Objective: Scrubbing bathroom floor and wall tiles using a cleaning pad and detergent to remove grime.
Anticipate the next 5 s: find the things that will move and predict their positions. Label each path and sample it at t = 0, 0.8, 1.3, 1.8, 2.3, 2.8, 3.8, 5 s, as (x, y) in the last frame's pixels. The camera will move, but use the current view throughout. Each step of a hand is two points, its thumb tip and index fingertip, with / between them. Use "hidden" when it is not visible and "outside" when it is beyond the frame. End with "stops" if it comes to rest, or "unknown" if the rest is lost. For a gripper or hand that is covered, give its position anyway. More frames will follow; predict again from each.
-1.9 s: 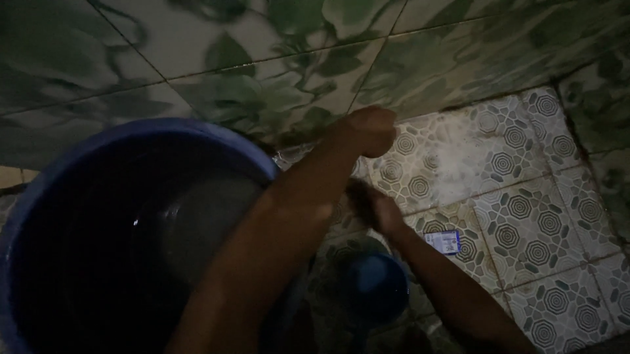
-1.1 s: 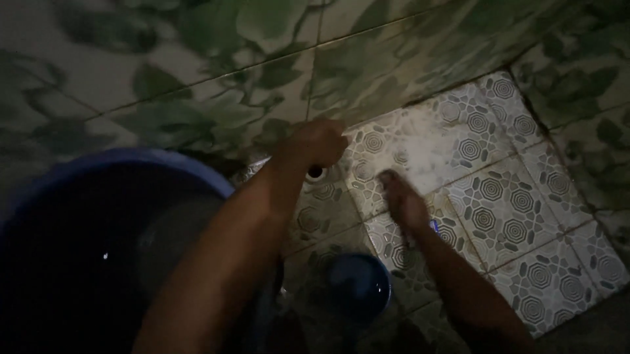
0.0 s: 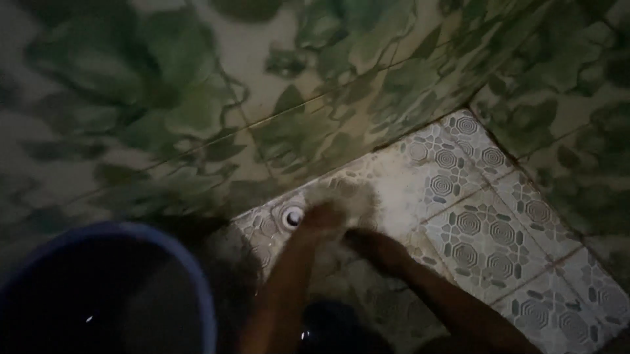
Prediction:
dark scrub brush: (358, 242) (398, 159) (380, 164) (361, 171) (339, 206) (385, 184) (439, 169) (430, 164)
left hand: (332, 223)/(332, 210) (344, 273)/(337, 229) (347, 272)/(333, 225) unknown
right hand: (364, 243)/(354, 229) (387, 168)/(383, 157) (370, 176)/(365, 162) (362, 172)/(359, 165) (344, 212)/(335, 201) (389, 190)/(385, 176) (428, 171)/(428, 160) (425, 166)/(421, 157)

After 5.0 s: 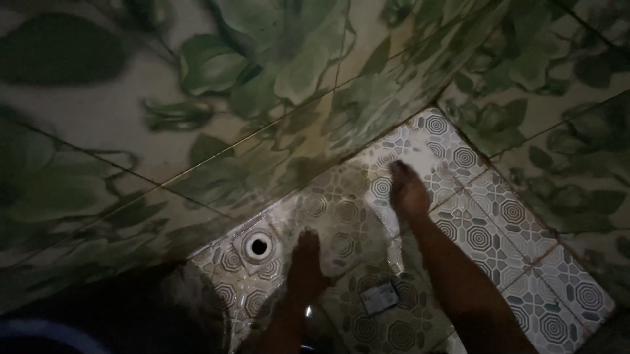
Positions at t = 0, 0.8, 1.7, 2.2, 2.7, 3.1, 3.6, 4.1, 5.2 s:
dark scrub brush: (399, 175) (405, 164) (314, 204) (352, 166) (382, 169) (281, 232) (291, 212) (351, 173) (306, 225)
left hand: (335, 283)/(313, 233) (333, 279)/(314, 230) (333, 276)/(313, 230) (333, 276)/(314, 230) (313, 293)/(300, 244) (306, 291)/(296, 252) (300, 302)/(291, 259) (301, 304)/(290, 258) (293, 298)/(282, 259)
right hand: (394, 178)/(389, 168) (394, 169)/(395, 155) (315, 204)/(310, 194) (352, 168)/(349, 161) (376, 178)/(370, 162) (286, 226)/(280, 217) (296, 218)/(288, 203) (344, 185)/(342, 170) (308, 229)/(300, 219)

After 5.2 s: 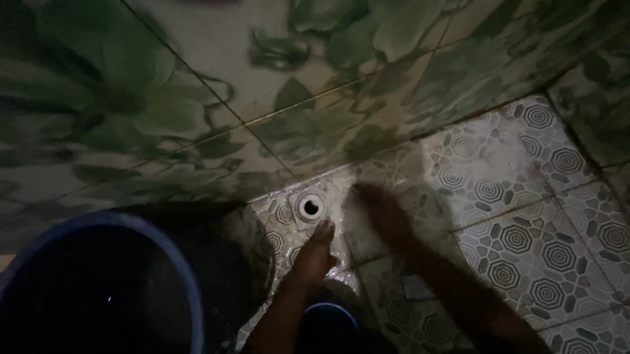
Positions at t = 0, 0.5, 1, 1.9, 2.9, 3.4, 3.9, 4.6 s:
dark scrub brush: (363, 195) (360, 216) (375, 207) (346, 191) (356, 241) (338, 191) (345, 211) (344, 195)
right hand: (365, 199)/(358, 188) (358, 226)/(356, 204) (368, 221)/(368, 200) (345, 205)/(343, 193) (351, 253)/(350, 229) (337, 208)/(333, 187) (341, 228)/(335, 201) (341, 209)/(339, 188)

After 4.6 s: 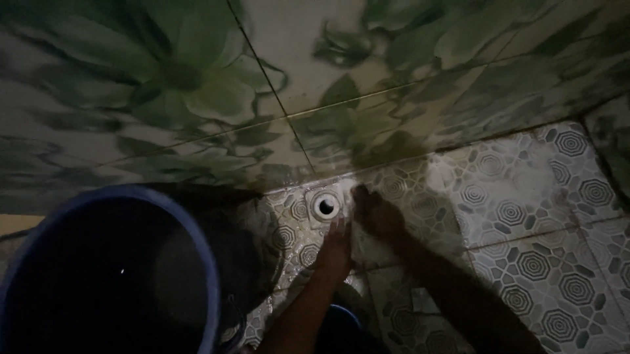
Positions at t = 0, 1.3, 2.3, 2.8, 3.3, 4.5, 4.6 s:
dark scrub brush: (361, 199) (392, 252) (386, 202) (409, 255) (389, 180) (433, 244) (434, 220)
left hand: (354, 265)/(348, 225) (359, 269)/(355, 225) (370, 274)/(365, 223) (382, 271)/(372, 225) (384, 269)/(373, 222) (390, 263)/(396, 224) (391, 263)/(396, 223)
right hand: (357, 212)/(357, 192) (385, 266)/(384, 239) (380, 217)/(381, 196) (403, 266)/(403, 237) (383, 194)/(386, 173) (424, 254)/(427, 228) (424, 230)/(429, 211)

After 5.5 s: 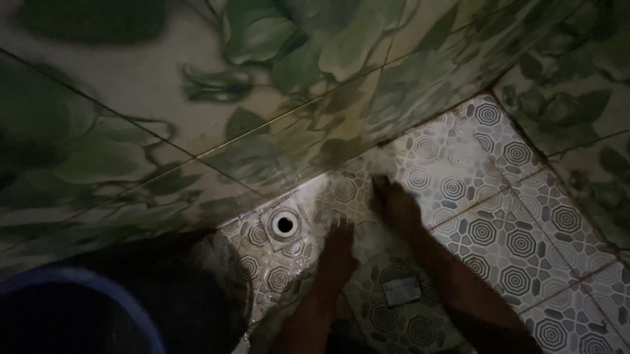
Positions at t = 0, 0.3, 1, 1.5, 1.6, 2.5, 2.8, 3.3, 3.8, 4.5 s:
dark scrub brush: (382, 190) (394, 193) (382, 169) (367, 213) (373, 173) (398, 183) (349, 265) (394, 208) (429, 226) (387, 234)
left hand: (356, 264)/(352, 222) (353, 262)/(352, 223) (355, 264)/(351, 222) (355, 264)/(350, 223) (355, 264)/(350, 224) (342, 273)/(329, 230) (336, 274)/(325, 232) (336, 276)/(320, 232) (334, 276)/(319, 234) (330, 275)/(318, 235)
right hand: (374, 202)/(377, 184) (390, 204)/(389, 184) (372, 184)/(376, 168) (364, 227)/(362, 205) (367, 188)/(366, 168) (386, 199)/(389, 181) (354, 269)/(347, 247) (384, 220)/(389, 202) (415, 239)/(419, 218) (386, 235)/(389, 226)

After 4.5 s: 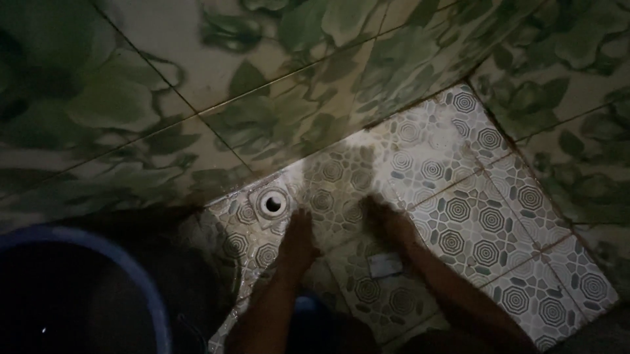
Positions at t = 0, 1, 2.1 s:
dark scrub brush: (373, 209) (388, 126) (294, 157)
right hand: (372, 210)/(375, 202) (381, 122)/(387, 117) (293, 166)/(302, 150)

